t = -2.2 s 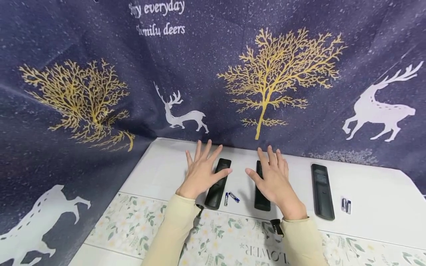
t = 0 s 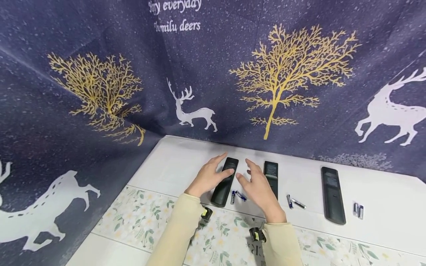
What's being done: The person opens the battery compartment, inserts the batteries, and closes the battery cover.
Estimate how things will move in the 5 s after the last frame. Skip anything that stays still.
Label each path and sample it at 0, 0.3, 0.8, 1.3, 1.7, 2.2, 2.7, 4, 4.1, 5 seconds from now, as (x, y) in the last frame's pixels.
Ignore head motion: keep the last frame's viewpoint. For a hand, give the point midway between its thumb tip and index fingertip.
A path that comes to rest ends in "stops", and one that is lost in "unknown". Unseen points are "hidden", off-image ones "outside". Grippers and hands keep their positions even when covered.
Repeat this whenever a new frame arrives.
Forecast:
black remote control: (225, 183) (225, 183) (225, 183) (225, 183) (225, 183) (225, 183) (225, 182) (225, 180) (224, 179) (223, 169)
black battery cover: (222, 194) (222, 194) (222, 194) (222, 194) (222, 194) (222, 194) (222, 192) (224, 193) (223, 192) (224, 183)
left hand: (230, 161) (229, 161) (228, 162) (223, 162) (220, 164) (219, 164) (219, 163) (221, 162) (220, 161) (216, 150)
right hand: (242, 166) (240, 167) (241, 168) (238, 170) (237, 171) (236, 171) (232, 172) (229, 172) (228, 172) (225, 174)

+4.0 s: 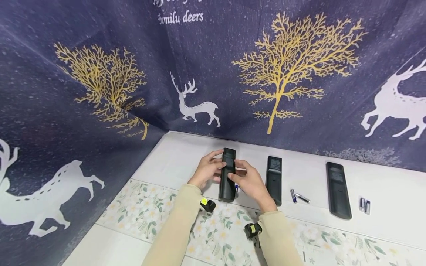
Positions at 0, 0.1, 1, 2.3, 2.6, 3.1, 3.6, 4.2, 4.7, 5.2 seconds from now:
black remote control: (228, 174) (227, 173) (226, 163) (226, 161) (225, 160) stops
black battery cover: (227, 188) (226, 187) (227, 177) (227, 177) (226, 176) (226, 176) (227, 175) (227, 174) (231, 171) (244, 165)
left hand: (224, 157) (223, 155) (219, 144) (218, 141) (217, 139) stops
right hand: (231, 166) (231, 166) (228, 168) (226, 170) (226, 169) (225, 170) (227, 170) (226, 170) (231, 166) (245, 159)

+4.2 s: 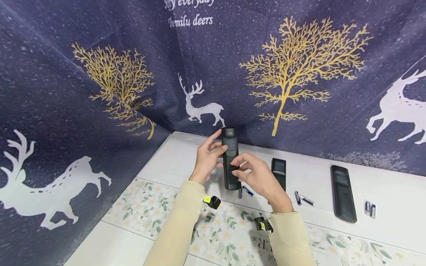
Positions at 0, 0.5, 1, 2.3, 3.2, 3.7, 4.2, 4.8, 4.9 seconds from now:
black battery cover: (233, 174) (237, 171) (249, 165) (254, 174) (254, 178) (253, 179) (253, 180) (252, 183) (252, 183)
right hand: (232, 170) (236, 166) (250, 160) (255, 169) (255, 175) (254, 176) (252, 172) (244, 177) (243, 178)

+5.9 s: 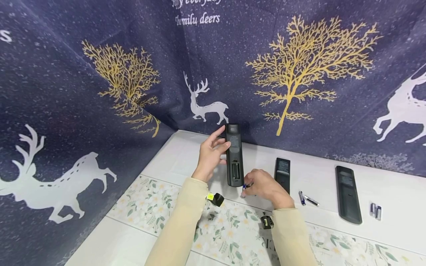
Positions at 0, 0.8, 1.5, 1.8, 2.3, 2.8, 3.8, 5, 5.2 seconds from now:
blue and silver battery: (244, 189) (241, 190) (245, 175) (248, 172) (252, 164) (245, 164) (236, 170) stops
right hand: (242, 192) (239, 186) (243, 173) (247, 168) (249, 160) (243, 161) (235, 165) (235, 163) (238, 158)

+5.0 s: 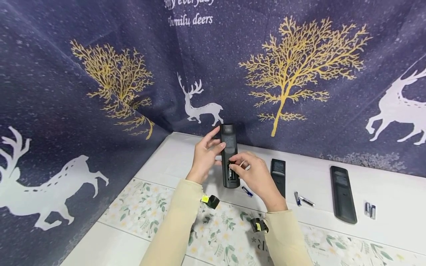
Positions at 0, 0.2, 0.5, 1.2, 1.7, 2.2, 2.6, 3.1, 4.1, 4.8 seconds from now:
right hand: (230, 164) (233, 160) (238, 150) (236, 150) (236, 151) (236, 151) (236, 152) (238, 152) (249, 181) (247, 192)

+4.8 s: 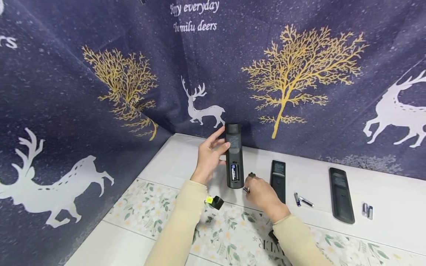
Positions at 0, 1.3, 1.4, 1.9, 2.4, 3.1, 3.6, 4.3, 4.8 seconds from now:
blue and silver battery: (246, 190) (243, 170) (241, 171) (238, 172) (238, 172) (238, 170) stops
right hand: (248, 192) (243, 171) (242, 172) (240, 173) (238, 176) (239, 164) (241, 164) (242, 161) (244, 161)

